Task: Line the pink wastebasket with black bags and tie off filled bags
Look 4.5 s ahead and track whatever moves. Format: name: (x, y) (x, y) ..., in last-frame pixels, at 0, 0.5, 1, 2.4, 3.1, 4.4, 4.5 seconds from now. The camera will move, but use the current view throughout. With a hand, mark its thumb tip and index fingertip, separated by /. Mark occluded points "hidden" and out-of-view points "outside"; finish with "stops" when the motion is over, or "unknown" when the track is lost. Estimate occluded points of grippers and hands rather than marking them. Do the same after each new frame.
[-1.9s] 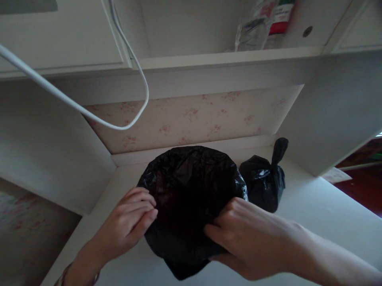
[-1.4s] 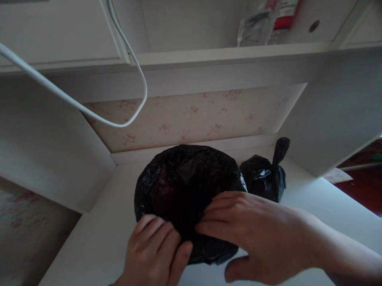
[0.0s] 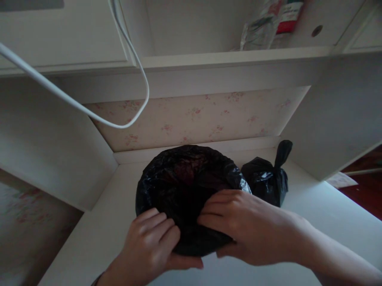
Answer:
pink plastic wastebasket: (191, 203) (187, 200) (191, 197) (193, 201) (186, 203) (180, 205) (181, 203)
large open black bag: (191, 199) (187, 196) (192, 191) (194, 198) (186, 200) (180, 202) (181, 201)
left hand: (203, 261)/(173, 245) (208, 257)/(185, 244) (194, 251)/(185, 227) (190, 250)/(167, 238) (200, 275)/(182, 237) unknown
right hand: (215, 259)/(207, 232) (214, 259)/(195, 231) (201, 247)/(209, 234) (226, 268)/(204, 234) (215, 263)/(200, 237) (216, 233)/(208, 219) (217, 231)/(218, 220)

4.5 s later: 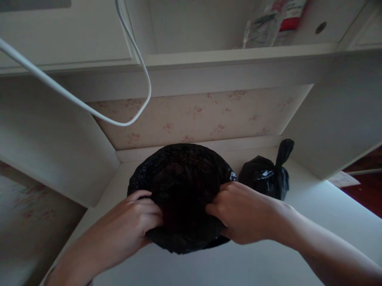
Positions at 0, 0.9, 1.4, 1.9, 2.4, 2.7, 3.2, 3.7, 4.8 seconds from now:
pink plastic wastebasket: (183, 200) (183, 195) (180, 197) (181, 198) (179, 197) (179, 198) (177, 194) (178, 194) (181, 189)
large open black bag: (183, 198) (183, 193) (180, 193) (181, 198) (178, 196) (178, 199) (177, 191) (178, 193) (182, 189)
left hand: (160, 221)/(164, 230) (155, 215)/(151, 228) (212, 240)/(187, 229) (139, 245)/(144, 219) (177, 224)/(173, 248) (140, 201)/(137, 221) (179, 222)/(182, 223) (165, 211)/(164, 231) (151, 201)/(155, 210)
right hand: (219, 227)/(219, 217) (214, 213)/(223, 204) (196, 237)/(204, 230) (212, 245)/(214, 212) (184, 244)/(204, 233) (207, 232)/(214, 214) (183, 228)/(197, 224) unknown

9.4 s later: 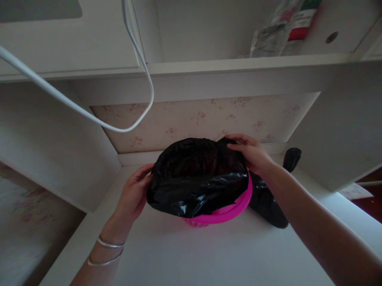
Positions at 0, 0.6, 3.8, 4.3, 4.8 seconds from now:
large open black bag: (198, 178) (195, 180) (129, 207) (130, 208) (128, 210)
small black bag with tied handles: (273, 200) (273, 200) (273, 200) (273, 195) (282, 183)
left hand: (159, 174)/(155, 166) (155, 175)/(150, 159) unknown
right hand: (226, 146)/(227, 137) (216, 139)/(212, 146) (296, 194)/(295, 192) (266, 182)/(267, 178) (289, 160)/(287, 157)

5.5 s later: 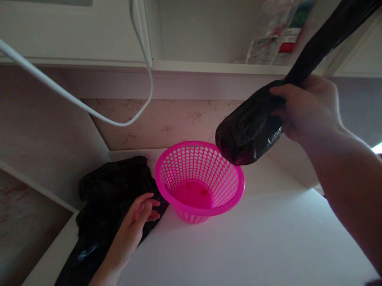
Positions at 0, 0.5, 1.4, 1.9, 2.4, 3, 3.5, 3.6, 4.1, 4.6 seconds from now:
small black bag with tied handles: (254, 123) (208, 146) (196, 186) (191, 183) (195, 182) (196, 181) (198, 171) (199, 170) (203, 174) (207, 204)
left hand: (149, 202)/(151, 197) (156, 207)/(155, 199) (193, 181)/(194, 176) (178, 178)/(179, 183) (184, 181)/(193, 175) (184, 186)/(174, 180) (135, 158)/(131, 148) (121, 157)/(115, 152) (177, 173)/(181, 167) (167, 244)/(167, 262)
right hand: (269, 92)/(276, 86) (218, 117)/(219, 110) (197, 180)/(195, 174) (209, 177)/(202, 171) (203, 175)/(197, 176) (209, 174)/(197, 160) (248, 149)/(242, 146) (264, 148)/(267, 141) (238, 158)/(230, 156) (266, 215)/(265, 221)

